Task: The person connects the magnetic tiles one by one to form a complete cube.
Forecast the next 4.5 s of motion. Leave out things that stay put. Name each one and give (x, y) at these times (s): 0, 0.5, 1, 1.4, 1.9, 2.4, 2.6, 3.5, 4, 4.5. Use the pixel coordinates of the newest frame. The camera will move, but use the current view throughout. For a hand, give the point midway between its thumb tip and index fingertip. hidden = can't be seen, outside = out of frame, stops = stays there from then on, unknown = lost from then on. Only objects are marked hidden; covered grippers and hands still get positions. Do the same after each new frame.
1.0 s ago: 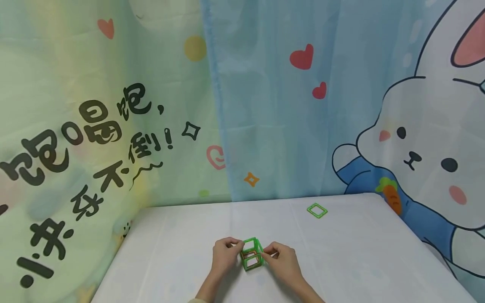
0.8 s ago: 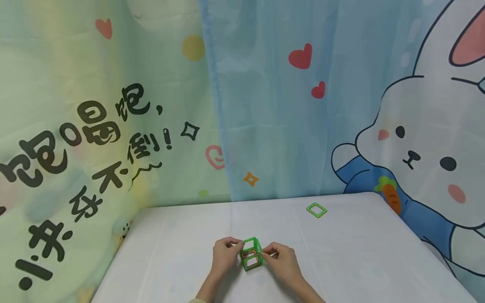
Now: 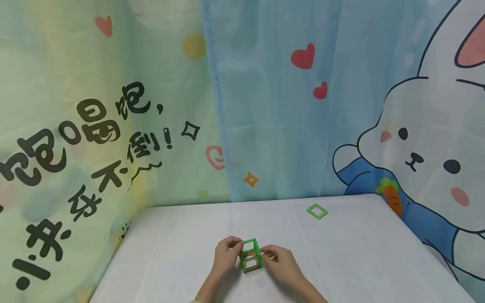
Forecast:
left hand: (259, 236) (256, 238) (257, 237) (255, 236) (258, 249) stops
right hand: (275, 246) (274, 247) (274, 249) (272, 249) (274, 251) (303, 223) (314, 210) (334, 209) stops

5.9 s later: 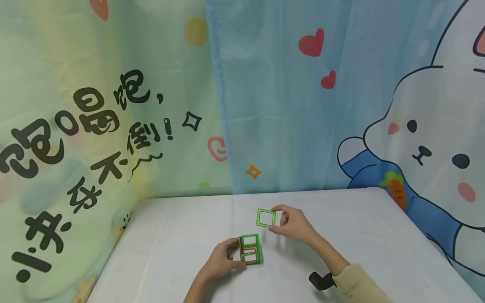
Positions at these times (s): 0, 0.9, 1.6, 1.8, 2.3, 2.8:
green square magnetic tile: (266, 218) (252, 237) (251, 243) stops
right hand: (284, 215) (270, 233) stops

